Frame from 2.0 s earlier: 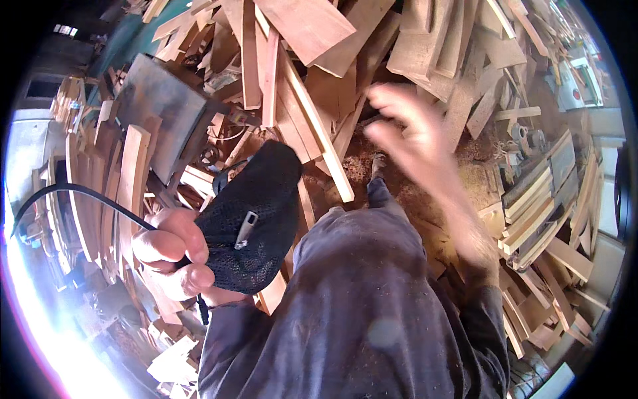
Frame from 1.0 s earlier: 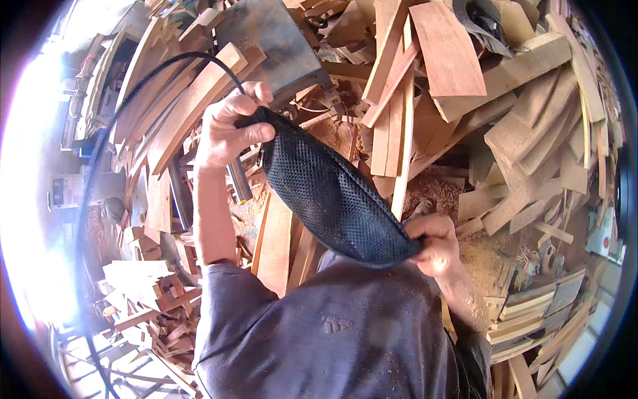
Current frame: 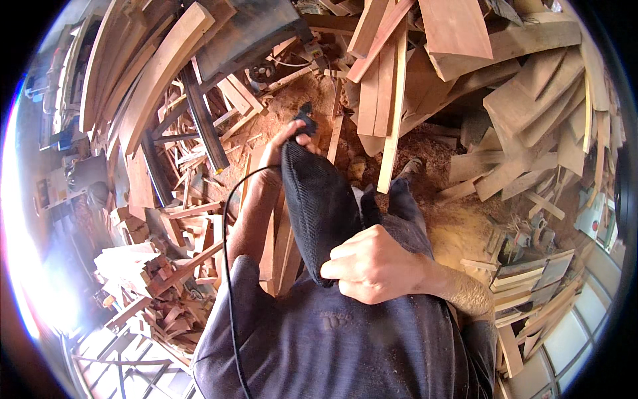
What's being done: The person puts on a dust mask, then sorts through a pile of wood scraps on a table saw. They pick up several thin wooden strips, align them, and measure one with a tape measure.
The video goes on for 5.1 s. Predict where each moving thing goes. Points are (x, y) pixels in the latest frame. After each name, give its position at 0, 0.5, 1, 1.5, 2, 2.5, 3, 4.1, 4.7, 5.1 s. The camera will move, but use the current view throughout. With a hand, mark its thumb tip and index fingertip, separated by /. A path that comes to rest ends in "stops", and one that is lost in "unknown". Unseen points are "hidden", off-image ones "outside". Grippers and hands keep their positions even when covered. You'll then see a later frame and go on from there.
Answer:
black mesh waist pouch with strap: (319, 207) (288, 170) (265, 226) (275, 247) (309, 233) (334, 218) (354, 231) (407, 228) (421, 217) (401, 225)
left hand: (289, 123)/(304, 121) (235, 105)/(246, 103) (253, 177)/(249, 189) (291, 227)/(283, 234) (312, 213)/(310, 220) (332, 230)/(337, 196) (371, 249)/(367, 219) (400, 217)/(404, 204) (399, 214)/(409, 198) (391, 203)/(403, 199)
right hand: (340, 280)/(340, 276) (355, 223)/(341, 209) (435, 266)/(435, 263) (404, 307)/(403, 302) (428, 301)/(430, 295) (458, 292)/(452, 291) (486, 260)/(480, 262) (457, 260)/(471, 236) (447, 239)/(457, 211) (415, 236)/(414, 205)

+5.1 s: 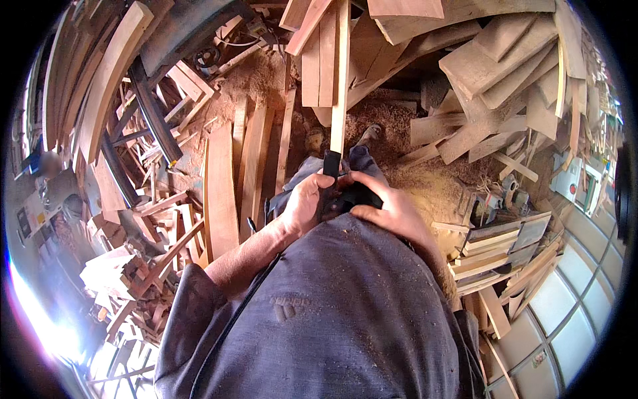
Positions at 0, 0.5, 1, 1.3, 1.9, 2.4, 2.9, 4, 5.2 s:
black mesh waist pouch with strap: (341, 198) (336, 199) (346, 202) (342, 205) (368, 193) (358, 164) (351, 175) (383, 209) (384, 215)
left hand: (327, 176)/(342, 170) (319, 171)/(336, 175) (324, 165)/(337, 172) (302, 159)/(311, 171) (362, 196)/(363, 188) (363, 165)/(366, 172) (362, 189)/(356, 153) (381, 209)/(377, 203) (392, 230)/(390, 217)
right hand: (356, 209)/(355, 176) (350, 214)/(348, 196) (372, 202)/(378, 198) (377, 198)/(384, 203) (419, 182)/(412, 177) (419, 238)/(414, 230) (466, 255)/(458, 260) (404, 196)/(406, 190) (398, 197)/(395, 191)

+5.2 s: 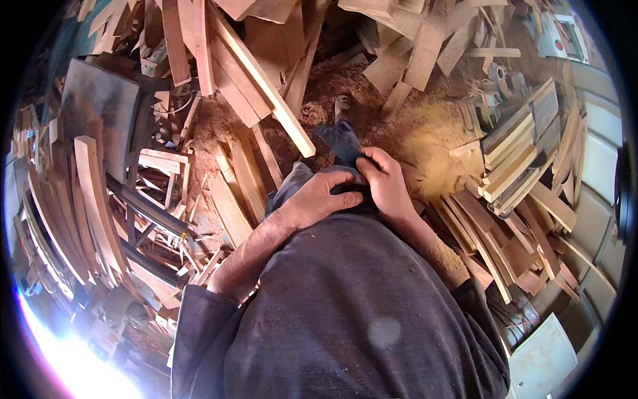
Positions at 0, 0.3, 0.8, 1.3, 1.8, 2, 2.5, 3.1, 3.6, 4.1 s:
black mesh waist pouch with strap: (354, 188) (361, 193) (369, 198) (380, 202) (360, 192) (368, 192) (338, 194) (293, 221) (300, 216) (324, 190)
left hand: (364, 200)/(362, 186) (359, 204)/(351, 184) (354, 191)/(341, 180) (374, 206)/(364, 198) (347, 199)/(340, 191) (349, 199)/(345, 186) (292, 194)/(291, 186) (283, 252)/(284, 236) (274, 248)/(274, 238) (321, 199)/(320, 189)
right hand: (360, 162)/(357, 157) (389, 168)/(384, 159) (396, 218)/(394, 209) (399, 223)/(398, 215) (383, 206)/(385, 202) (390, 185)/(388, 188) (385, 165)/(389, 158) (295, 198)/(297, 192) (294, 185)/(301, 180) (328, 205)/(324, 184)

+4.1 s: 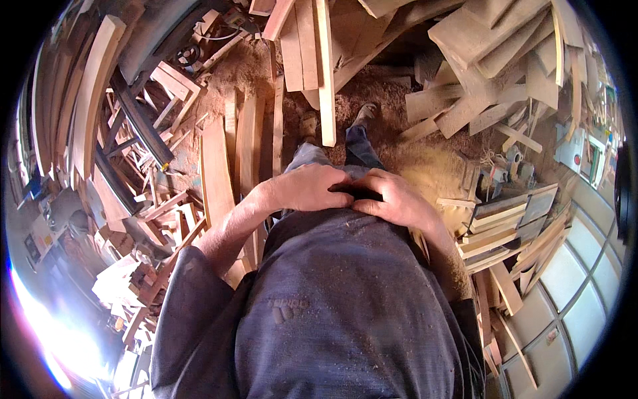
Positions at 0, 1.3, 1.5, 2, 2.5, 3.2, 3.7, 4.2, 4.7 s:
black mesh waist pouch with strap: (354, 192) (330, 199) (326, 195) (319, 195) (303, 200) (300, 204) (300, 199) (278, 200) (279, 195)
left hand: (349, 199)/(346, 188) (319, 180)/(314, 174) (314, 176)/(308, 170) (296, 172)/(288, 167) (296, 179)/(293, 166) (264, 220)/(255, 235) (252, 188)/(251, 187) (262, 172)/(258, 172) (253, 198)/(252, 195)
right hand: (355, 208)/(355, 186) (337, 212)/(333, 190) (331, 209)/(329, 190) (326, 210)/(321, 191) (295, 187)/(296, 187) (313, 163)/(315, 166) (313, 177)/(314, 181) (268, 211)/(278, 190) (273, 212)/(285, 195)

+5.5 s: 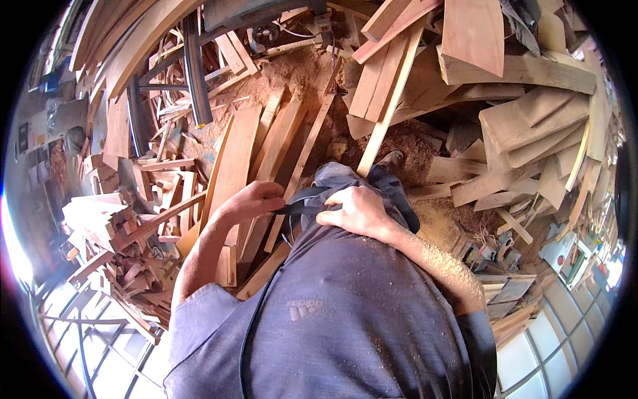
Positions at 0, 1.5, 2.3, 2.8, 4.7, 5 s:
black mesh waist pouch with strap: (304, 209) (307, 208) (350, 223) (350, 223) hidden hidden
left hand: (284, 203)/(279, 204) (273, 211)/(275, 206) (283, 233)/(293, 208) (316, 215)/(319, 208) outside (454, 236)/(454, 213)
right hand: (321, 219)/(327, 206) (325, 223)/(331, 208) (409, 194)/(412, 185) (360, 302)/(359, 298) (448, 248)/(447, 244) (464, 234)/(463, 228)

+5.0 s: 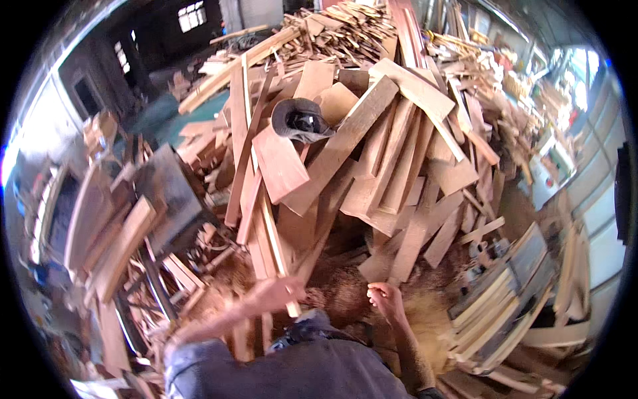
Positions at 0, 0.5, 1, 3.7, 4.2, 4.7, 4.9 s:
dark grey cap: (300, 120) (300, 120) (283, 112) hidden hidden hidden hidden
left hand: (305, 290)/(304, 279) (308, 249)/(307, 241) (246, 257)/(245, 254) unknown
right hand: (371, 289)/(369, 287) (308, 169)/(314, 161) (314, 106)/(315, 106) unknown

